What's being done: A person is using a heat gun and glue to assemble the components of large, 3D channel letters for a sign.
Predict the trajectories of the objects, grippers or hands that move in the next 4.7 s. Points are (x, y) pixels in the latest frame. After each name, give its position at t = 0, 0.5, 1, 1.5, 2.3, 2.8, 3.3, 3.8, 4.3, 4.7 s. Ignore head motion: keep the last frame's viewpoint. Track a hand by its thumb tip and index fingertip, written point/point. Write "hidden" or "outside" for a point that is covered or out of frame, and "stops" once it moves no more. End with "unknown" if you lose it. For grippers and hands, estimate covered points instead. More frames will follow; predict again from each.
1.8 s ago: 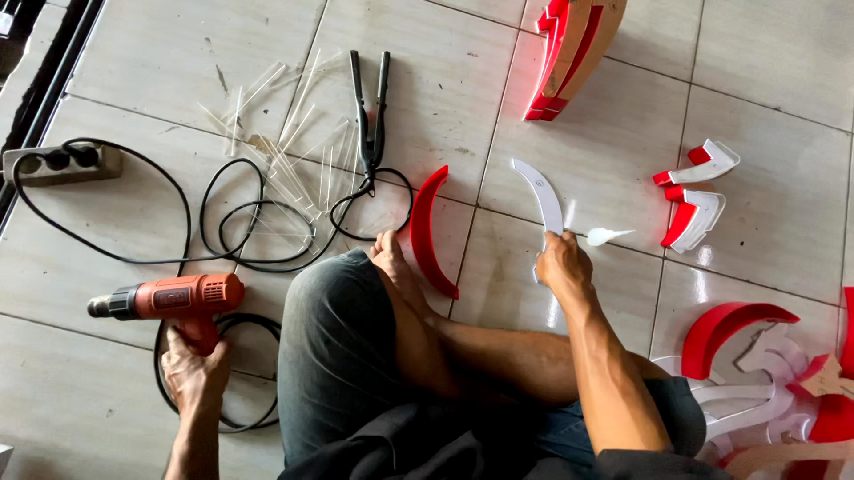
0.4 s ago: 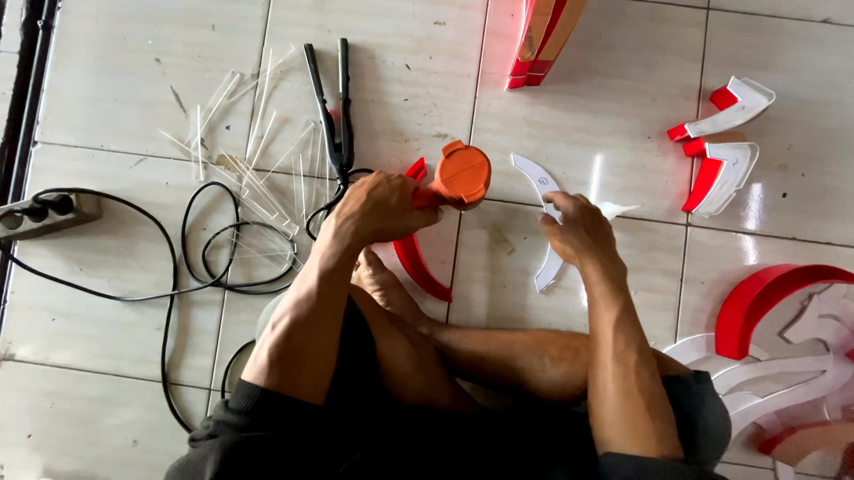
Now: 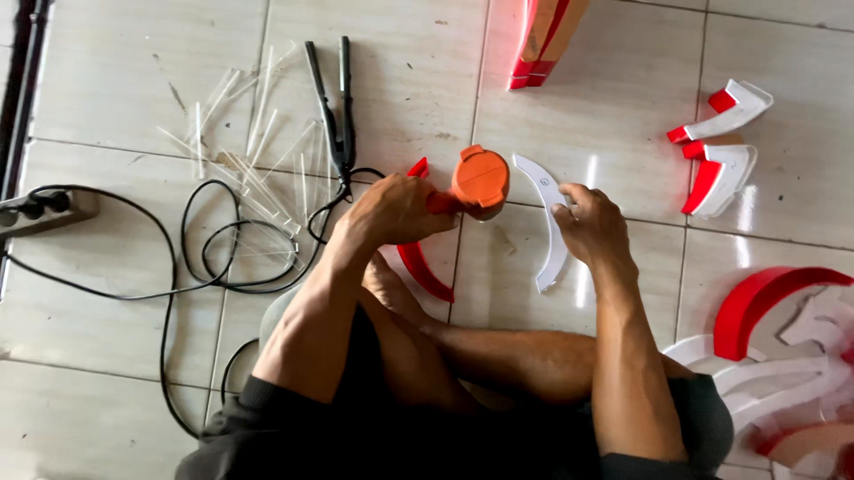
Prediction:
orange heat gun: (476, 184) (456, 185) (463, 181) (453, 172) (467, 180) (464, 173) (471, 182) (461, 164) stops
white curved letter piece: (556, 217) (544, 195) (544, 215) (544, 215) (544, 215) (568, 207) (568, 204) (569, 200) stops
left hand: (454, 221)/(427, 219) (437, 227)/(405, 230) (444, 222)/(410, 222) (438, 219)/(418, 207) (444, 222)/(419, 218) (446, 217)/(418, 216) (448, 220)/(422, 219) (446, 214)/(420, 212) stops
right hand: (557, 208)/(563, 192) (537, 205)/(544, 187) (601, 173)/(576, 142) (610, 175)/(617, 140) (594, 172)/(600, 157) (537, 238)/(556, 212) (542, 229)/(560, 209) (545, 230)/(560, 211) (549, 230)/(562, 212) (557, 232)/(566, 215)

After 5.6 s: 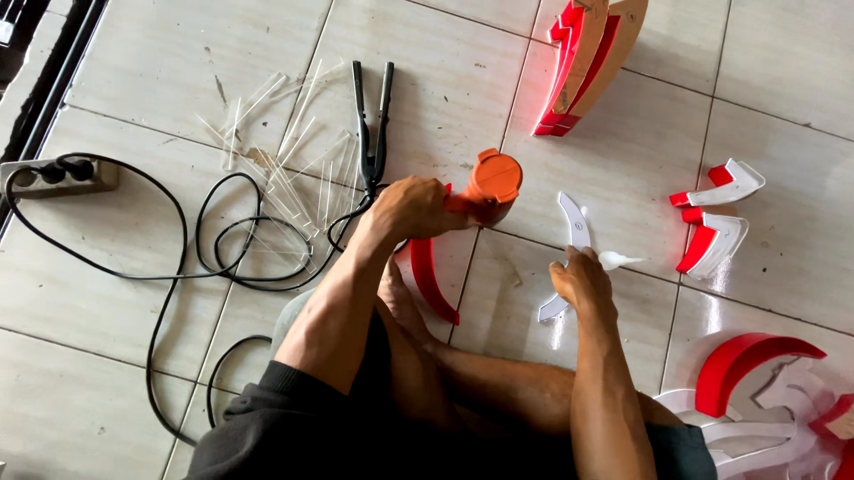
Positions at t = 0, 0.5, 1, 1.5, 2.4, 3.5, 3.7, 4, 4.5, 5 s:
orange heat gun: (491, 187) (492, 184) (492, 182) (502, 193) (498, 193) (497, 212) (408, 158) (90, 294) (125, 369) (129, 367)
white curved letter piece: (580, 240) (579, 240) (580, 239) (579, 237) (579, 237) (576, 233) (574, 234) (546, 224) (550, 234) (513, 203)
clear acrylic strip: (511, 271) (511, 271) (511, 271) (511, 271) (511, 271) hidden hidden hidden (515, 270) (535, 268)
left hand: (468, 222)/(443, 221) (469, 225)/(446, 222) (472, 223)/(445, 220) (474, 229)/(450, 228) (471, 229)/(447, 229) (469, 251)/(461, 205) (378, 221)/(358, 170) (130, 340)/(77, 323) (165, 394)/(95, 398) (448, 271)/(457, 239)
right hand: (555, 266)/(568, 253) (555, 265)/(569, 251) (554, 266)/(569, 251) (554, 266)/(567, 251) (554, 265)/(568, 250) (552, 260)/(567, 242) (547, 264)/(562, 244) (510, 260)/(522, 241) (515, 269)/(522, 260) (535, 246)/(539, 236)

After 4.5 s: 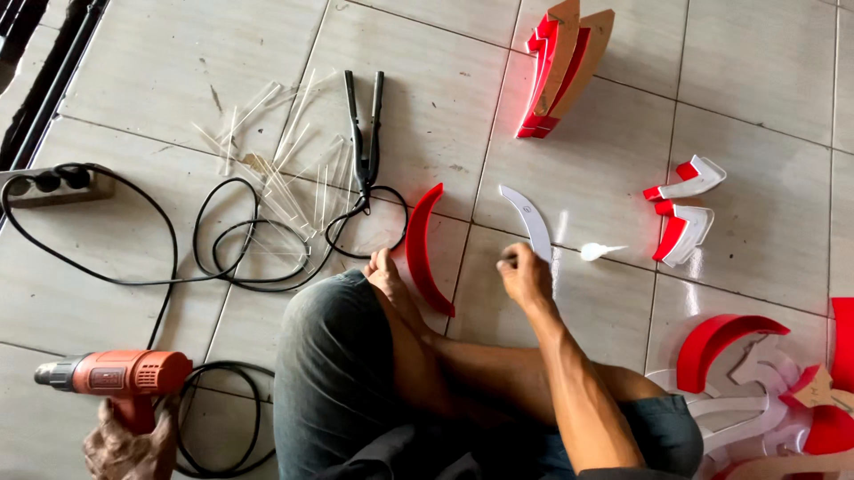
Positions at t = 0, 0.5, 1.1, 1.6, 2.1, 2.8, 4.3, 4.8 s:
white curved letter piece: (536, 229) (501, 200) (503, 195) (500, 196) (501, 196) stops
clear acrylic strip: (507, 260) (527, 252) (542, 246) (532, 245) (535, 240) stops
left hand: (167, 397)/(95, 404) (446, 261)/(453, 231) (515, 228)/(515, 227) (513, 230)/(517, 231) (520, 229)/(523, 229) stops
right hand: (505, 263)/(511, 255) (524, 239)/(527, 229) (538, 269)/(542, 262) (520, 276)/(527, 265) (529, 275)/(534, 264) stops

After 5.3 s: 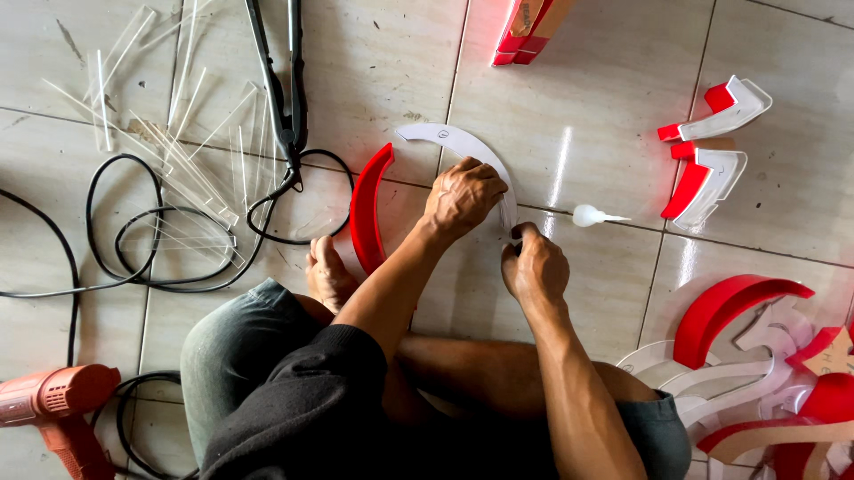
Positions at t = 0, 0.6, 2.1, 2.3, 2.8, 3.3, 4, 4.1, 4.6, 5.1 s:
small white glue bottle: (590, 215) (590, 215) (590, 215) (590, 215) (590, 215) (590, 215) (592, 214) (573, 220) (551, 232) (550, 232)
clear acrylic strip: (510, 231) (509, 231) (507, 231) (508, 230) (509, 232) (507, 249) stops
left hand: (499, 196)/(499, 193) (494, 192)/(496, 195) (501, 197)/(499, 193) (502, 199)/(499, 196) (513, 219)/(503, 191) stops
right hand: (508, 247)/(513, 238) (507, 248)/(512, 238) (503, 247)/(509, 239) (504, 247)/(511, 239) (502, 247)/(511, 239) (581, 260)/(591, 269) (575, 222)/(583, 205) (559, 236)/(568, 210) (547, 243)/(545, 220) (546, 243)/(540, 222)

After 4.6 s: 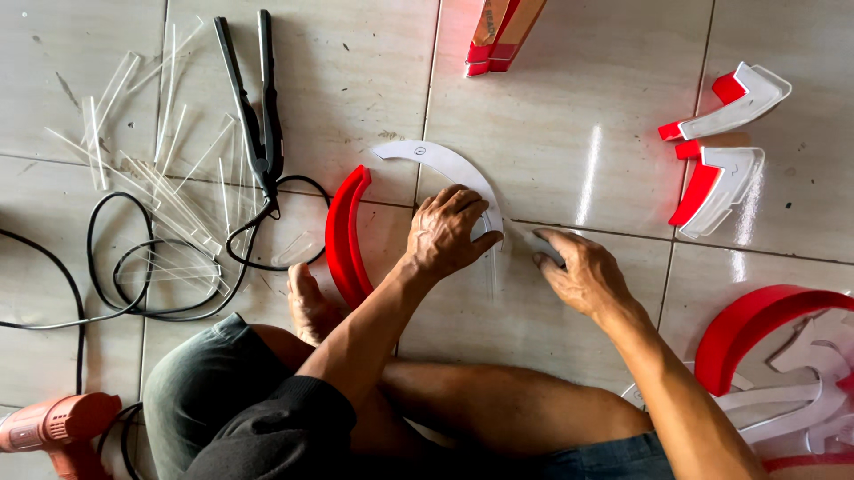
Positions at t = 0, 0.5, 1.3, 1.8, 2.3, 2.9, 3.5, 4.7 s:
small white glue bottle: (542, 245) (540, 246) (538, 245) (537, 245) (538, 244) (540, 249) (549, 268) (594, 230)
right hand: (538, 258)/(535, 233) (536, 258)/(529, 236) (534, 254)/(528, 232) (537, 255)/(529, 230) (538, 254)/(530, 231) (539, 257)/(534, 237) (557, 277)/(546, 262) (575, 238)/(594, 223)

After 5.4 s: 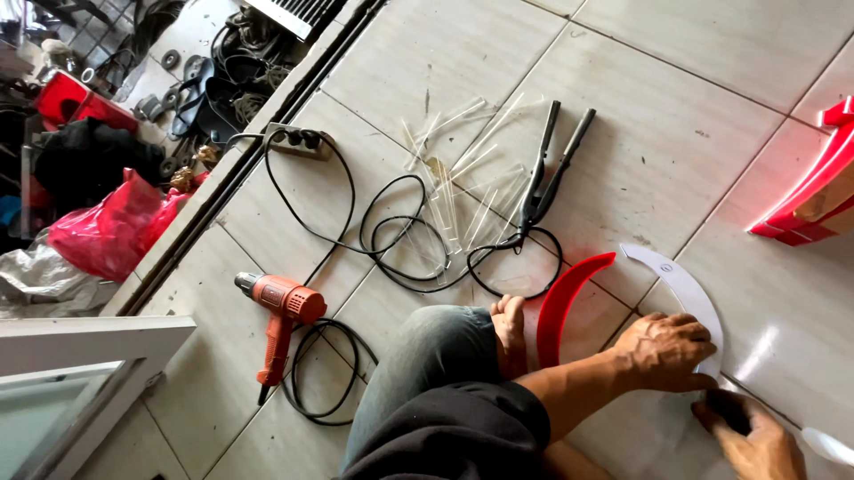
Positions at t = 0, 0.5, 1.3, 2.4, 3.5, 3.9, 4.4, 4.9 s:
left hand: (714, 388)/(704, 356) (711, 384)/(701, 352) (706, 380)/(701, 355) (711, 357)/(702, 353) (712, 356)/(715, 352) stops
right hand: (703, 411)/(715, 400) (695, 391)/(704, 386) (695, 393)/(709, 390) (696, 390)/(704, 389) (705, 397)/(711, 391) (710, 388)/(710, 393) (711, 385)/(709, 398) (720, 386)/(713, 396)

